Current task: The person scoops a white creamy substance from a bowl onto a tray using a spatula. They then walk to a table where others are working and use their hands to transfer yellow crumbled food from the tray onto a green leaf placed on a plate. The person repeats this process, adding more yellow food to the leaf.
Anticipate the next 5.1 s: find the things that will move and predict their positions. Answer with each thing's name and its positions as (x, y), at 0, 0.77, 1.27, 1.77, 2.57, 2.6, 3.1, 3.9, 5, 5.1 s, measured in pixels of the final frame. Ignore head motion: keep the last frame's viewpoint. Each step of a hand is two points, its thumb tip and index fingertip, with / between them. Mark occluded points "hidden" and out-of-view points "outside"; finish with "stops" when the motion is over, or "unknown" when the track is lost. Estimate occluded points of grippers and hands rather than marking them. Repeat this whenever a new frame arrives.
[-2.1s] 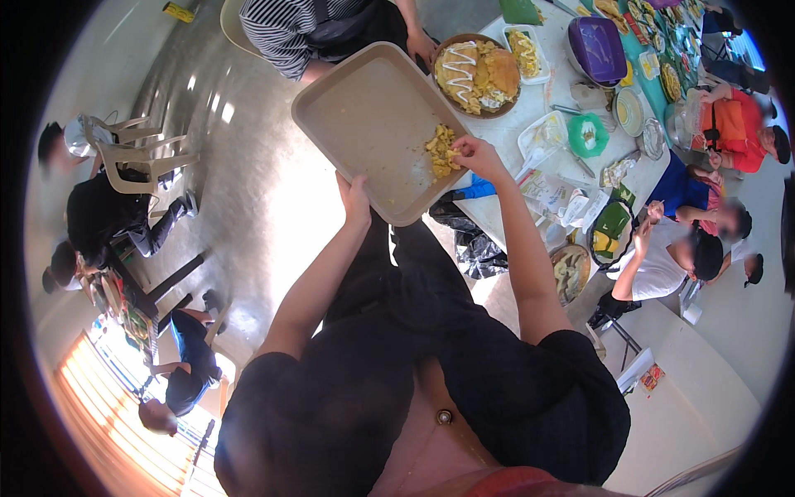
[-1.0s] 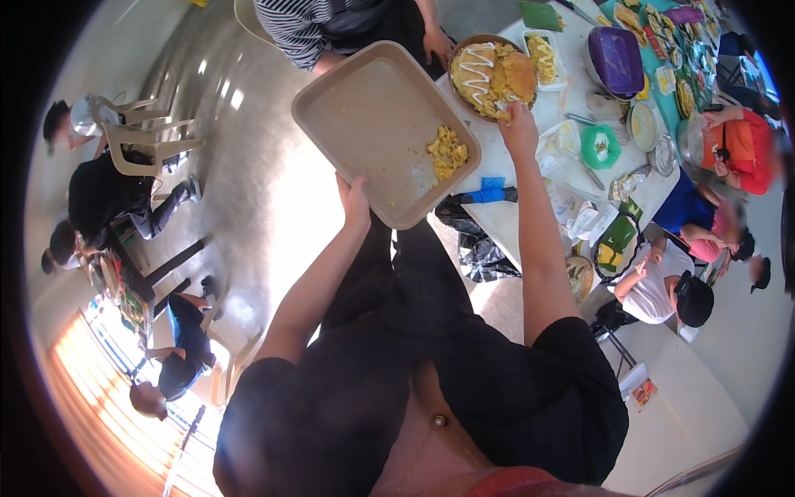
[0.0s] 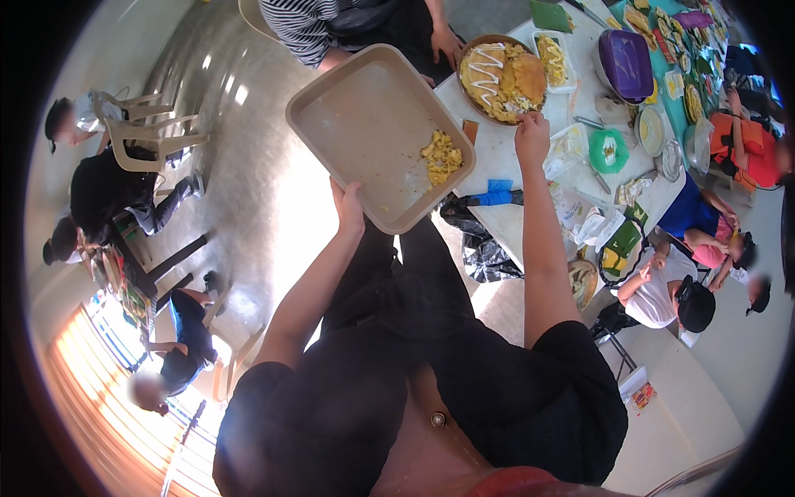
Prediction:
beige plastic tray: (380, 138) (383, 128) (392, 126) (403, 121) (388, 127) (388, 128) (391, 125) (396, 123) (408, 108) (407, 107)
pile of yellow crumbled food: (441, 158) (446, 151) (452, 151) (466, 146) (451, 147) (451, 147) (456, 149) (460, 157) (465, 142) (463, 140)
left hand: (357, 184)/(343, 164) (358, 175)/(342, 153) (364, 172)/(350, 151) (375, 167)/(362, 147) (364, 176)/(348, 156) (364, 176)/(348, 156) (363, 174)/(347, 151) (364, 169)/(351, 143) (371, 148)/(361, 127) (370, 147)/(359, 125)
right hand: (523, 125)/(519, 117) (470, 157)/(473, 143) (469, 159)/(478, 149) (491, 139)/(502, 136) (501, 109)/(510, 106) (501, 109)/(509, 106) (501, 109)/(502, 106) (479, 158)/(479, 152) (497, 87)/(500, 83) (505, 76)/(510, 73)

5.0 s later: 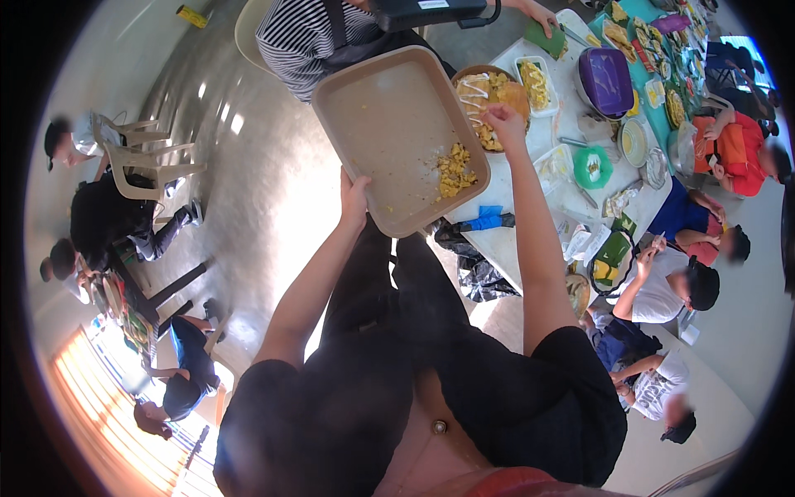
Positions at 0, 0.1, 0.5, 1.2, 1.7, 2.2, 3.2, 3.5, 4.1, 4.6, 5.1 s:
beige plastic tray: (400, 140) (399, 139) (391, 145) (384, 150) (367, 173) (382, 165) (385, 176) (388, 175) (388, 166) stops
green leaf-wrapped food packet: (545, 39) (545, 39) (545, 39) (545, 39) (347, 130) (372, 124) (392, 143) (393, 139) (384, 123) (381, 118) (389, 122)
pile of yellow crumbled food: (455, 170) (454, 168) (450, 173) (444, 177) (422, 201) (439, 188) (437, 216) (441, 215) (441, 197) stops
left hand: (367, 180)/(356, 159) (366, 179)/(355, 158) (359, 189)/(345, 168) (349, 195)/(339, 177) (331, 217)/(322, 199) (349, 207)/(338, 188) (351, 215)/(340, 190) (354, 213)/(342, 187) stops
right hand: (483, 115)/(486, 110) (490, 103)/(495, 100) (492, 88)/(495, 87) (490, 107)/(497, 105) (441, 189)/(440, 182) (462, 171)/(455, 167) (452, 197)/(448, 190) (453, 192)/(451, 187) (493, 123)/(496, 123) (487, 124)/(489, 120) (447, 204)/(445, 199)

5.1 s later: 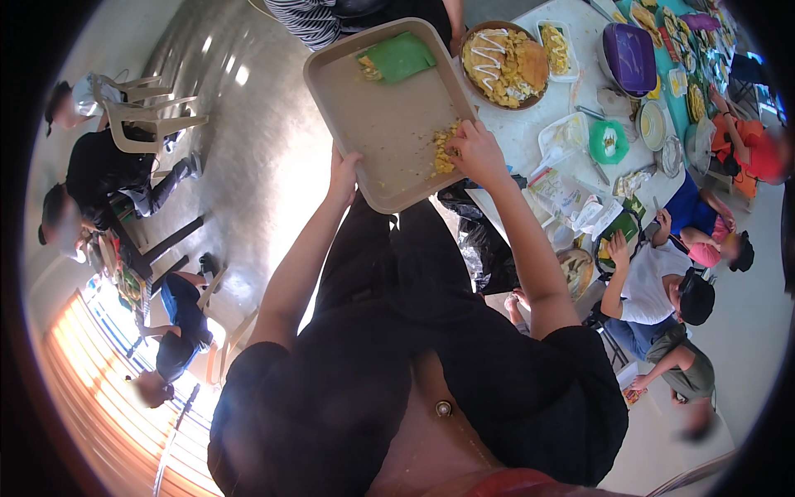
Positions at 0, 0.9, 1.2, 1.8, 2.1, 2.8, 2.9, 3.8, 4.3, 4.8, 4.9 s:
beige plastic tray: (391, 116) (391, 146) (384, 162) (383, 222) (400, 242) (431, 240) (434, 240) (420, 242) (409, 240) stops
green leaf-wrapped food packet: (397, 58) (404, 79) (417, 95) (428, 175) (434, 216) (463, 195) (464, 195) (448, 218) (438, 219) stops
pile of yellow crumbled food: (445, 150) (433, 196) (412, 223) (397, 281) (398, 298) (432, 298) (435, 298) (424, 299) (412, 298) stops
left hand: (359, 157)/(347, 133) (345, 185)/(337, 157) (332, 191)/(330, 157) (330, 231)/(338, 198) (344, 241)/(357, 206) (374, 248)/(384, 211) (376, 249)/(385, 213) (364, 249)/(374, 216) (353, 248)/(364, 214) stops
right hand: (454, 159)/(453, 154) (450, 205)/(445, 191) (421, 218)/(413, 205) (421, 258)/(418, 244) (454, 230)/(457, 212) (472, 202)/(484, 187) (473, 201)/(485, 186) (442, 223)/(469, 200) (431, 226)/(455, 198) (426, 227)/(446, 205) (426, 228)/(446, 207)

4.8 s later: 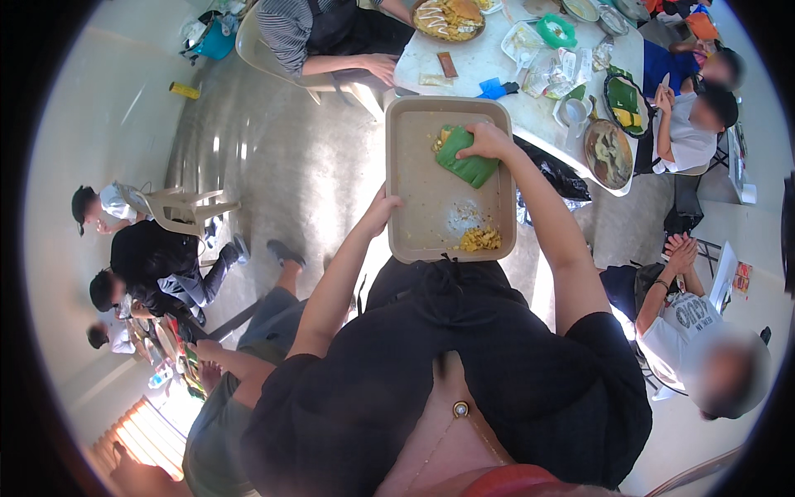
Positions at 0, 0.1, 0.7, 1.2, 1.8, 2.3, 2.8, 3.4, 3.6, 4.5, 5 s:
beige plastic tray: (450, 180) (451, 180) (453, 171) (455, 170) (453, 172) (452, 169) (449, 161) (448, 163) (451, 165) (431, 161) (430, 166)
green leaf-wrapped food packet: (465, 155) (465, 156) (467, 153) (467, 154) (468, 153) (466, 153) (465, 157) (471, 156) (486, 154) (525, 127) (520, 130)
pile of yellow crumbled food: (479, 239) (478, 239) (480, 232) (481, 232) (483, 231) (480, 229) (483, 219) (486, 215) (488, 211) (476, 201) (477, 200)
left hand: (401, 202)/(400, 179) (401, 202)/(400, 178) (405, 195)/(403, 168) (406, 194)/(404, 167) (404, 193)/(402, 168) (402, 190)/(401, 166) (402, 187)/(399, 160) (404, 189)/(401, 165) (412, 191)/(407, 169) (403, 196)/(392, 181) (405, 202)/(393, 188)
right hand: (460, 157)/(468, 137) (461, 158)/(468, 138) (461, 155)/(464, 129) (464, 153)/(464, 132) (463, 153)/(464, 133) (463, 153)/(463, 131) (466, 156)/(465, 132) (472, 155)/(472, 133) (488, 152)/(490, 130) (524, 124)/(529, 117) (515, 127)/(521, 117)

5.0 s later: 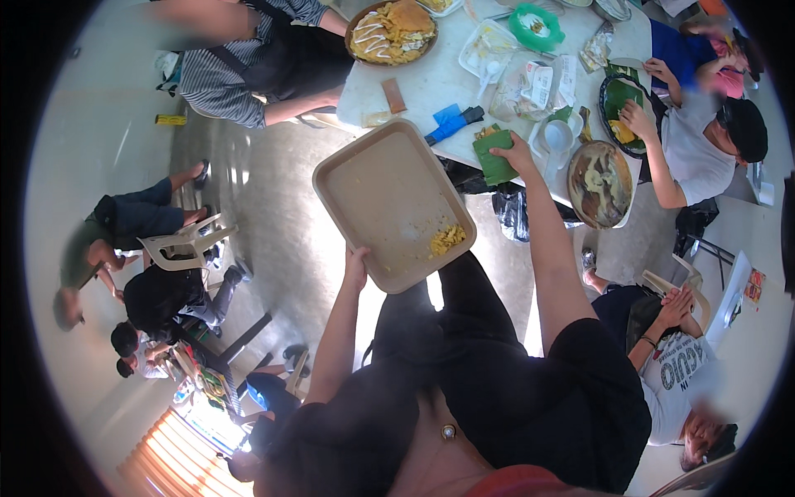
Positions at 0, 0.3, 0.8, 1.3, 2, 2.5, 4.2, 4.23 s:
beige plastic tray: (394, 206) (395, 206) (394, 208) (387, 215) (362, 211) (374, 212) (363, 201) (357, 204)
pile of yellow crumbled food: (446, 239) (447, 240) (442, 247) (432, 260) (393, 270) (406, 274) (439, 221) (424, 221)
left hand: (368, 250)/(358, 232) (369, 251)/(360, 232) (365, 251)/(356, 228) (352, 251)/(347, 227) (316, 242)/(315, 208) (323, 243)/(318, 204) (342, 260)/(320, 239) (339, 262)/(317, 241)
right hand: (490, 151)/(498, 136) (491, 151)/(504, 130) (499, 146)/(516, 126) (471, 177)/(479, 160) (396, 218)/(396, 200) (396, 216)/(392, 193) (419, 245)/(416, 235) (417, 248)/(414, 238)

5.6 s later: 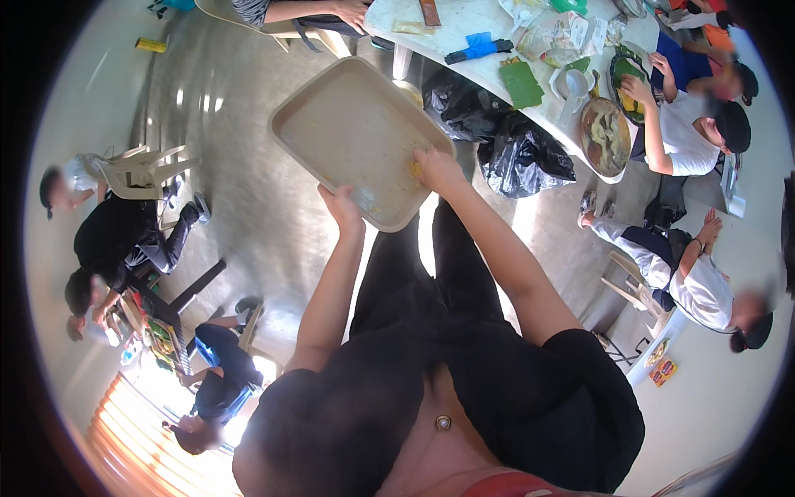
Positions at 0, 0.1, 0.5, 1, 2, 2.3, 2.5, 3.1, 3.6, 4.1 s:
beige plastic tray: (361, 143) (375, 141) (401, 156) (408, 157) (364, 137) (367, 127) (377, 124) (450, 136) (445, 157) (421, 165)
pile of yellow crumbled food: (417, 170) (426, 170) (450, 179) (461, 174) (419, 166) (421, 156) (430, 156) (506, 158) (497, 163) (468, 183)
left hand: (348, 185)/(332, 173) (362, 184)/(344, 173) (388, 204)/(369, 190) (398, 205)/(375, 190) (347, 186)/(330, 170) (347, 175)/(328, 158) (357, 173)/(338, 155) (438, 189)/(409, 168) (446, 212)/(415, 199) (421, 221)/(392, 207)
right hand: (425, 171)/(419, 156) (431, 176)/(427, 158) (459, 179)/(456, 171) (470, 173)/(469, 167) (428, 164)/(426, 157) (429, 157)/(428, 152) (439, 158)/(435, 154) (512, 162)/(512, 155) (497, 169)/(494, 159) (466, 188)/(463, 178)

